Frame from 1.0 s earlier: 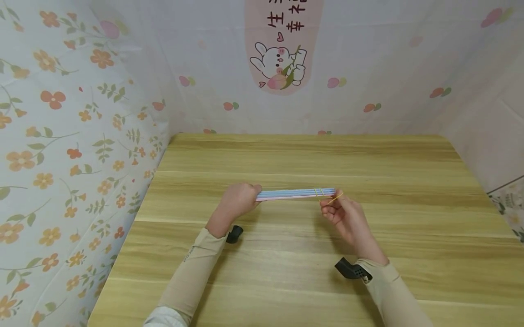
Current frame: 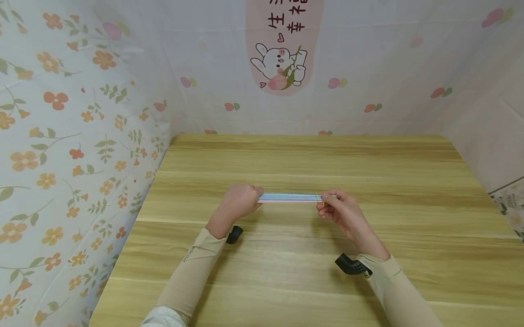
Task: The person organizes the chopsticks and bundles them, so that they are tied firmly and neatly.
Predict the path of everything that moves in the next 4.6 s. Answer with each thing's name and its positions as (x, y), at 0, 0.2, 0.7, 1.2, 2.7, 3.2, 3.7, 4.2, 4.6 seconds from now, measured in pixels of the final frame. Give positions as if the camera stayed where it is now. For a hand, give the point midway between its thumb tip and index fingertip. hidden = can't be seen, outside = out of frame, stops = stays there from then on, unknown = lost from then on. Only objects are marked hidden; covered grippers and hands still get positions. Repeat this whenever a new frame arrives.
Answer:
right hand: (325, 198) (326, 197) (323, 198) (322, 204) (323, 209) (320, 210) (313, 208) (307, 202) (316, 208)

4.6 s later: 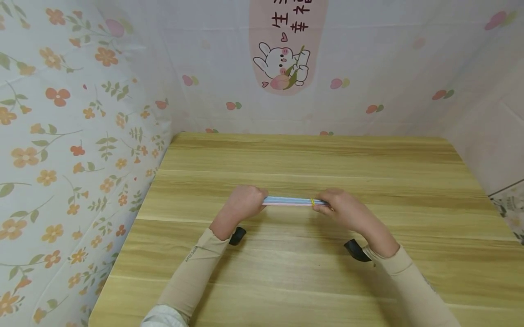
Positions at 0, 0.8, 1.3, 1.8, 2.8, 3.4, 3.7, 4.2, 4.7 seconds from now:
right hand: (317, 208) (308, 206) (306, 203) (316, 211) (301, 206) (308, 211) (310, 212) (306, 207) (303, 207)

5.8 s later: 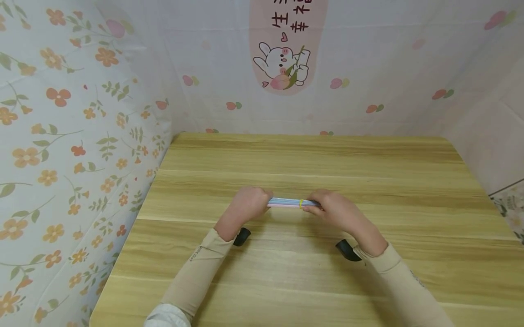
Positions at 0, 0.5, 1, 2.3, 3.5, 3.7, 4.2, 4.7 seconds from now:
right hand: (307, 208) (306, 211) (301, 206) (303, 208) (294, 204) (295, 203) (301, 208) (299, 206)

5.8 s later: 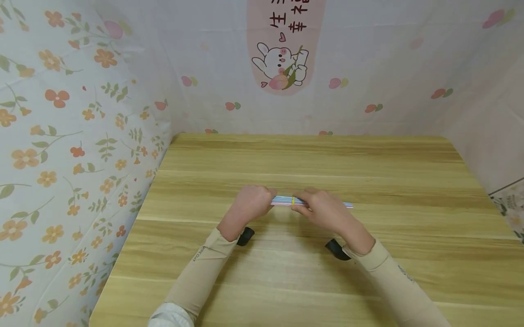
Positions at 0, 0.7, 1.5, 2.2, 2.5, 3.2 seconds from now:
right hand: (294, 204) (291, 203) (294, 206) (304, 205) stops

